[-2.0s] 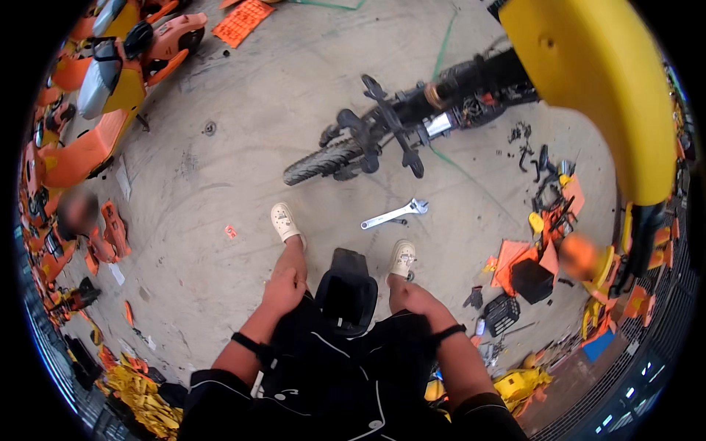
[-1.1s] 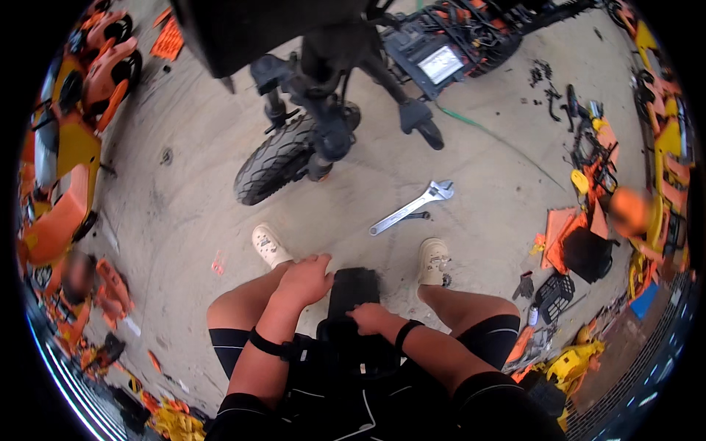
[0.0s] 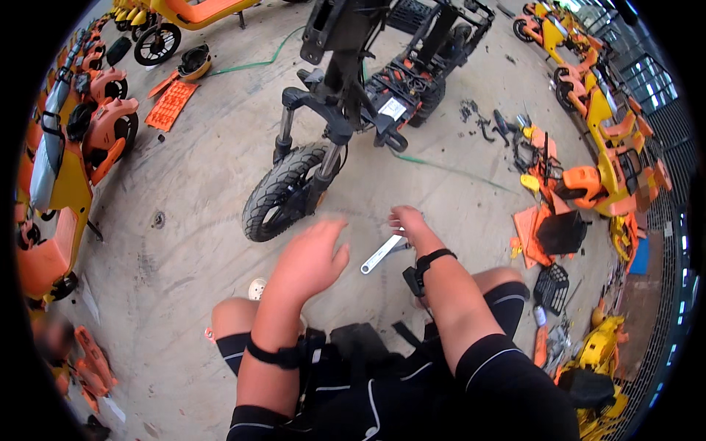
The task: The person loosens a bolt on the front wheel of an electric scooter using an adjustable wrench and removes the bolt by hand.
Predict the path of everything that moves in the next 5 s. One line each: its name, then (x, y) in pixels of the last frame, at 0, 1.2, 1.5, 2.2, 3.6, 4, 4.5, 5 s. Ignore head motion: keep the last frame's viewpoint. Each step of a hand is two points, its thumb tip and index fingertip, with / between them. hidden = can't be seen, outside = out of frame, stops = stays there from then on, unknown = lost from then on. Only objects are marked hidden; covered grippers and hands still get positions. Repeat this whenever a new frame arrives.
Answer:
silver adjustable wrench: (387, 248) (404, 236) (408, 231) (396, 210) (319, 276) (324, 280) (320, 281) (327, 280)
left hand: (344, 249)/(342, 224) (323, 281)/(316, 259) (331, 265)/(327, 240) (325, 244)/(319, 225) (306, 247)/(328, 272) (317, 249)/(333, 267) (310, 249)/(329, 268) (317, 247)/(338, 270)
right hand: (390, 213)/(388, 216) (390, 240)/(389, 241) (405, 222)/(405, 225) (392, 210)/(387, 209) (339, 280)/(341, 274) (341, 275)/(344, 274) (339, 278)/(342, 277) (331, 263)/(330, 268)

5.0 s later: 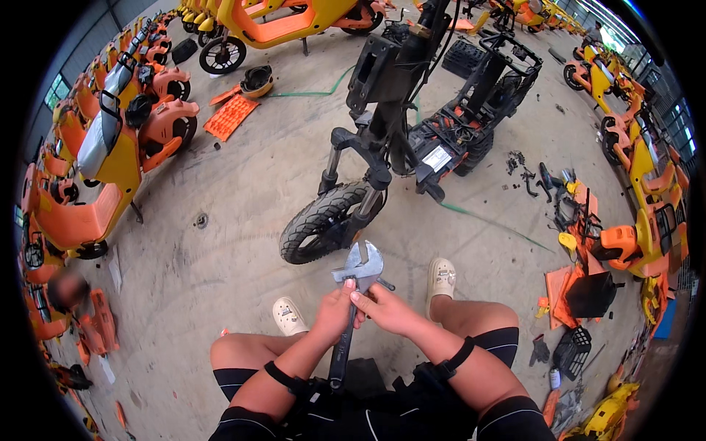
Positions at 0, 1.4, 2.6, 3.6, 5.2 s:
silver adjustable wrench: (349, 310) (347, 298) (370, 309) (374, 302) (365, 298)
left hand: (346, 278)/(361, 302) (345, 270)/(359, 289) (367, 281)/(379, 299) (296, 244)/(286, 239) (300, 230)/(288, 215)
right hand: (354, 295)/(353, 300) (358, 291)/(352, 291) (369, 281)/(364, 294) (356, 274)/(359, 287) (350, 274)/(353, 282)

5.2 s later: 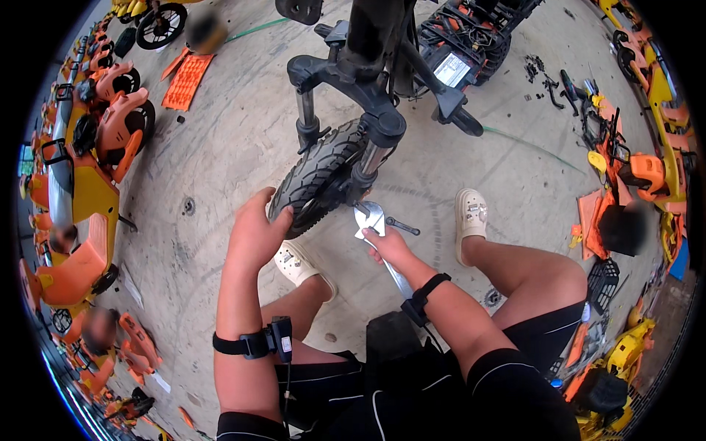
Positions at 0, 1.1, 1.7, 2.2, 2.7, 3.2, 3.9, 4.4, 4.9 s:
silver adjustable wrench: (388, 256) (387, 258) (386, 247) (402, 231) (390, 268) (391, 261) (413, 216) (393, 263) (387, 276)
right hand: (365, 231)/(370, 237) (363, 231)/(369, 241) (367, 238)/(377, 234) (400, 229)/(400, 225) (376, 248)/(375, 240) (376, 238)/(372, 235) (392, 208)/(384, 217) (376, 239)/(374, 236) (372, 240)/(371, 256)

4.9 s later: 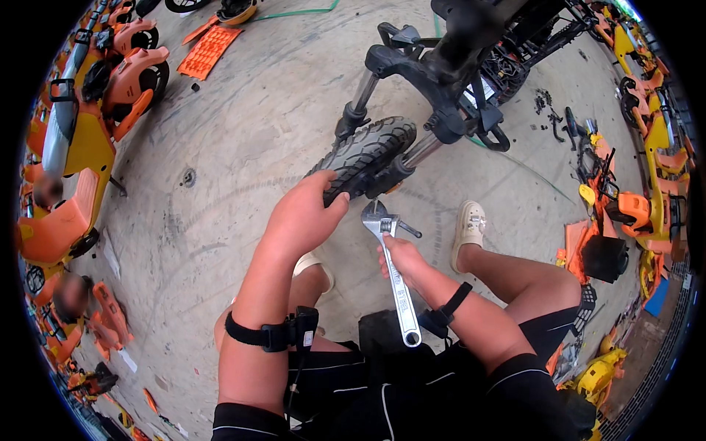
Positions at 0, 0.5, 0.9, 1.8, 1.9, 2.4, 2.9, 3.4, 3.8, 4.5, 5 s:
silver adjustable wrench: (394, 271) (398, 266) (411, 259) (418, 238) stops
right hand: (384, 234)/(380, 250) (388, 234)/(386, 256) (398, 241)/(398, 255) (400, 217)/(407, 244) (401, 217)/(407, 244) (399, 219)/(411, 245) (400, 217)/(413, 245) (399, 214)/(414, 243) (398, 215)/(411, 242) (401, 219)/(415, 233) (399, 218)/(414, 235)

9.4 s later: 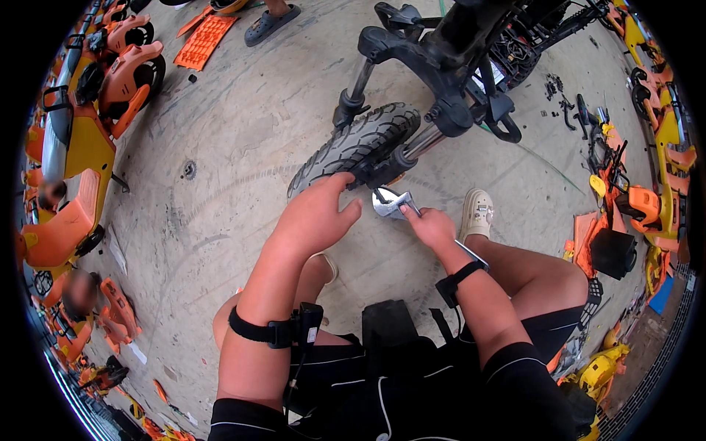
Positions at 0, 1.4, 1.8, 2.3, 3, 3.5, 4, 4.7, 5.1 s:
silver adjustable wrench: (426, 225) (427, 226) (426, 226) (425, 226) (423, 226) (424, 225) (426, 225) (400, 221) (403, 243)
left hand: (358, 204)/(349, 180) (359, 206)/(349, 182) (359, 205)/(350, 182) (359, 205)/(350, 182) (363, 207)/(353, 182) (365, 209)/(356, 185) (374, 204)/(366, 182) (402, 204)/(394, 202) (385, 212)/(383, 204)
right hand: (403, 208)/(418, 224) (403, 208)/(420, 226) (403, 209)/(420, 225) (402, 208)/(421, 225) (400, 208)/(420, 226) (401, 208)/(417, 225) (404, 209)/(419, 223) (407, 234)/(410, 224) (404, 263)/(399, 259)

